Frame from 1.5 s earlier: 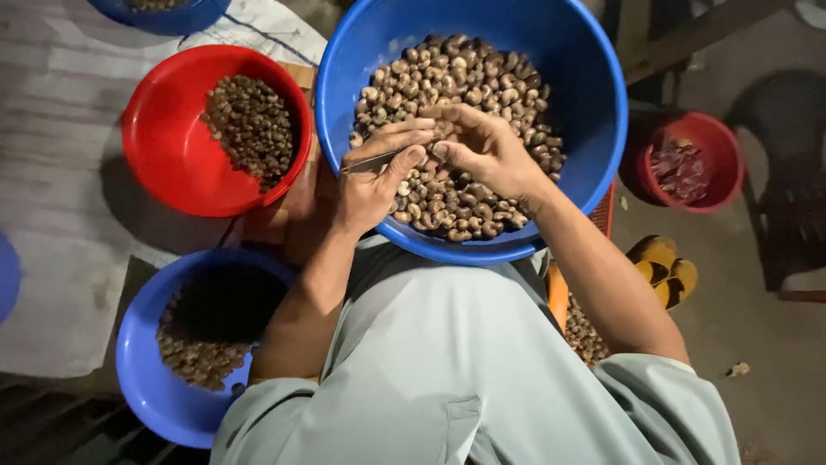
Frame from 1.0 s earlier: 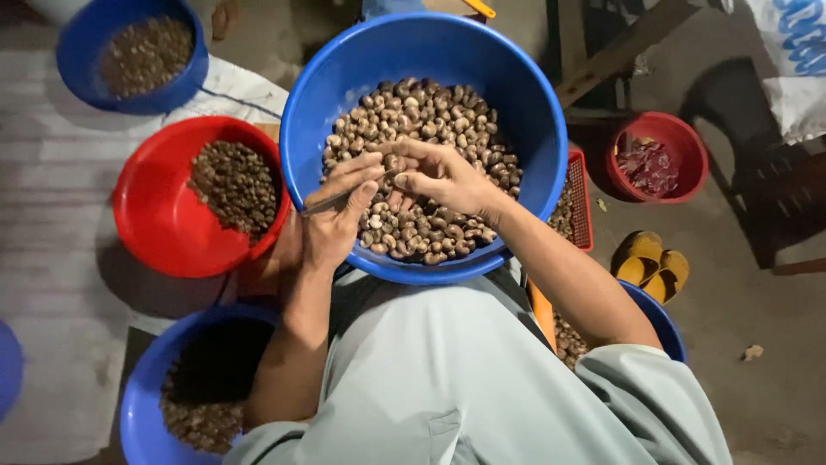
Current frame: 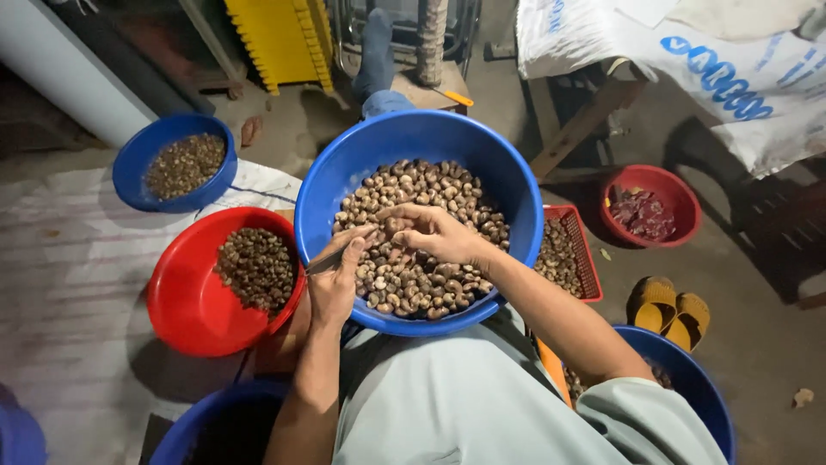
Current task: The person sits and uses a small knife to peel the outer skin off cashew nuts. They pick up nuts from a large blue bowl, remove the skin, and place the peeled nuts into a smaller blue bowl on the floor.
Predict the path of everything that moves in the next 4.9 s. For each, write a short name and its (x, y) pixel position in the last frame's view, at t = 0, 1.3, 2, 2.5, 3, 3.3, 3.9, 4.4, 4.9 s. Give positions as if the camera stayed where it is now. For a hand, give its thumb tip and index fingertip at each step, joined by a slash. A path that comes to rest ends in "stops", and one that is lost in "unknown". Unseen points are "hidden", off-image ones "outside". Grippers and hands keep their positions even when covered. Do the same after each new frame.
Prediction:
small metal knife: (332, 258) (347, 257) (355, 260) (355, 259) (341, 255) stops
cashew nut: hidden hidden hidden hidden (390, 213) (386, 222) (383, 228) stops
left hand: (355, 241)/(369, 231) (370, 237)/(382, 229) (378, 250)/(379, 234) (379, 251)/(386, 238) (366, 240)/(369, 223) stops
right hand: (403, 235)/(382, 216) (594, 339)/(592, 343) (567, 209)/(576, 191) (431, 204)/(427, 198) (390, 219)/(390, 214) (390, 227)/(389, 218) (389, 240)/(387, 223) stops

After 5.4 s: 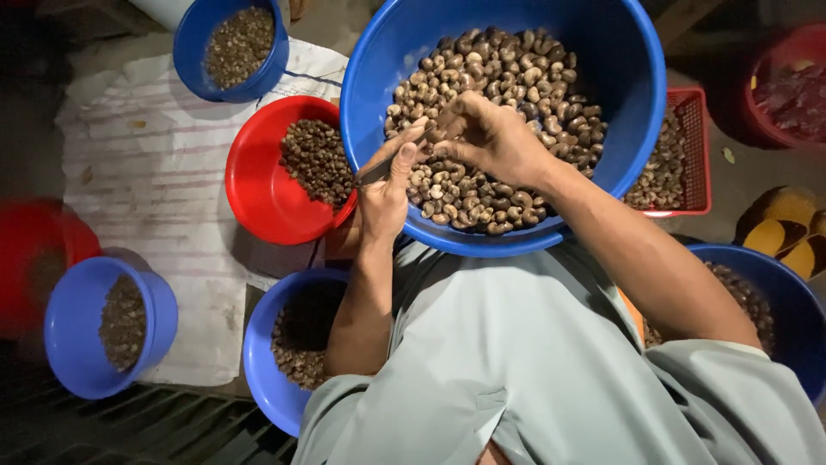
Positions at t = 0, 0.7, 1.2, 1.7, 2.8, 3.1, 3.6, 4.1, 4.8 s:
small metal knife: (383, 169) (378, 173) (382, 175) (383, 176) (385, 177) (389, 176) (387, 178) (394, 174) (396, 181)
cashew nut: (434, 137) (426, 137) (429, 139) (431, 148) (436, 142) (439, 139) (439, 146) (495, 106) hidden
left hand: (407, 149)/(419, 132) (402, 150)/(414, 134) (407, 149)/(416, 134) (411, 154)/(419, 138) (416, 155)/(425, 140) (418, 153)/(431, 139) (421, 153)/(428, 140) (427, 157)/(428, 140) (426, 163)/(428, 149)
right hand: (438, 149)/(445, 125) (434, 149)/(445, 126) (432, 152)/(446, 135) (429, 160)/(436, 141) (435, 153)/(441, 125) (440, 154)/(444, 124) (436, 154)/(445, 129) (491, 120)/(503, 86) (724, 256)/(731, 253)

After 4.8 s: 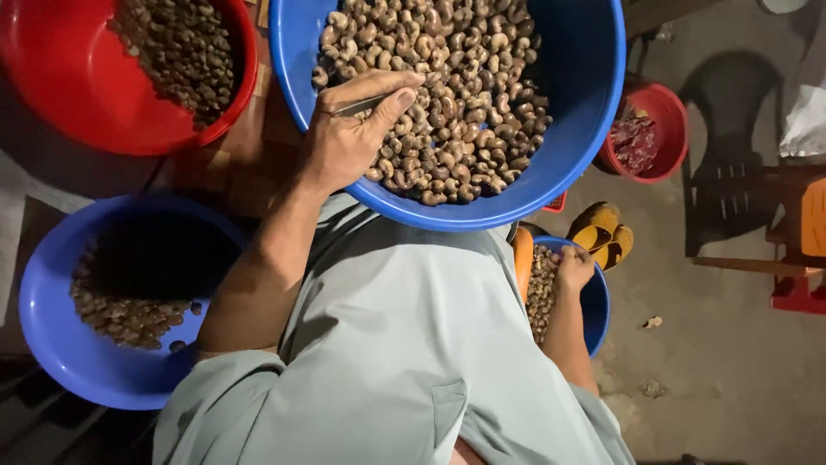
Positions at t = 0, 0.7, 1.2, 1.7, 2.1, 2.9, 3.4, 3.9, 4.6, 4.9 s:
small metal knife: (364, 105) (374, 104) (381, 108) (366, 97) (370, 101) (373, 108) (367, 101) stops
cashew nut: hidden hidden hidden (438, 63) (437, 71) (433, 85) (435, 80) stops
right hand: (569, 248)/(573, 246) (577, 69)/(592, 38) (474, 70)/(482, 57) (445, 71)/(430, 48) (442, 85)/(430, 54) (433, 99)/(435, 60) (431, 98)/(437, 62) (435, 97)/(437, 64) (434, 98)/(431, 68) (435, 88)/(439, 65)

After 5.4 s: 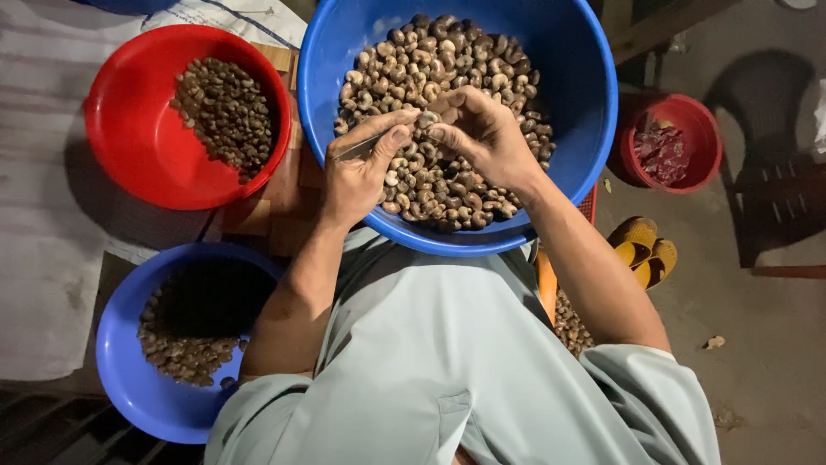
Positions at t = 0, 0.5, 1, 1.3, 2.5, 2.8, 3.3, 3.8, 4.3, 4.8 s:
left hand: (402, 127)/(414, 114) (408, 136)/(421, 121) (412, 137)/(424, 124) (410, 138)/(422, 125) (415, 139)/(423, 131) stops
right hand: (434, 128)/(435, 107) (431, 138)/(434, 114) (430, 141)/(439, 119) (427, 138)/(439, 118) (427, 142)/(436, 118) (425, 143)/(433, 124) stops

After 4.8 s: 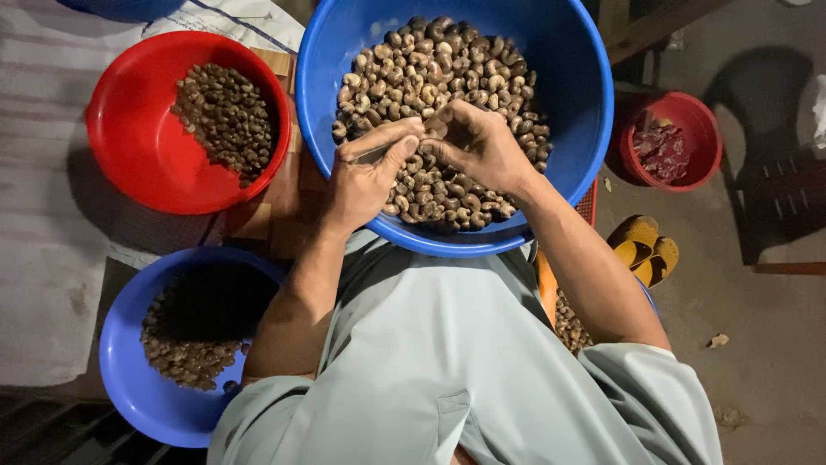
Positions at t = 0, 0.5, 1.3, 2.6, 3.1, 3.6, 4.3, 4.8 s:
small metal knife: (378, 152) (378, 155) (370, 143) (368, 150) (364, 151) (368, 151) (371, 148) (358, 153)
cashew nut: (431, 132) (432, 134) (448, 108) hidden hidden hidden hidden hidden
left hand: (415, 139)/(425, 134) (416, 143)/(426, 137) (408, 134)/(412, 118) (410, 138)/(413, 126) (404, 144)/(407, 127) (402, 145)/(407, 127) (406, 135)/(414, 122) (397, 134)/(405, 121)
right hand: (423, 143)/(437, 128) (423, 141)/(436, 128) (442, 122)/(453, 104) (615, 244)/(628, 242) (497, 130)/(487, 106) (422, 148)/(431, 144) (414, 126)/(415, 116) (410, 111)/(412, 104)

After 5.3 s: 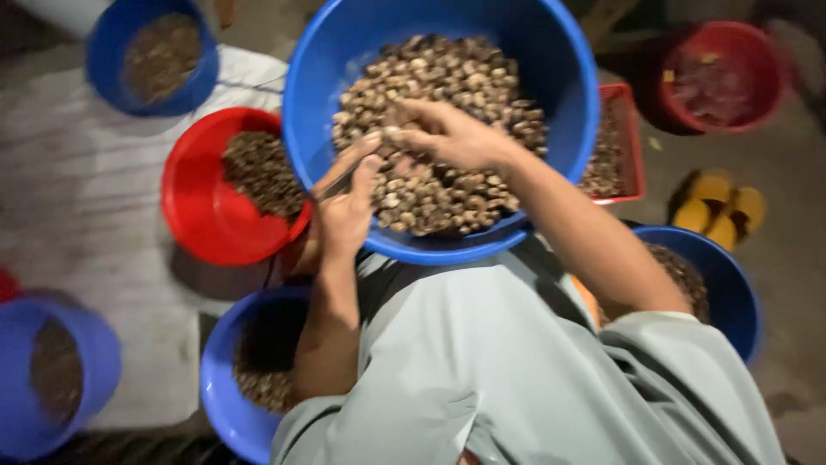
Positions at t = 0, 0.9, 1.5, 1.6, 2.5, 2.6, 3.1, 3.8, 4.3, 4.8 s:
right hand: (399, 138)/(391, 133) (404, 151)/(390, 137) stops

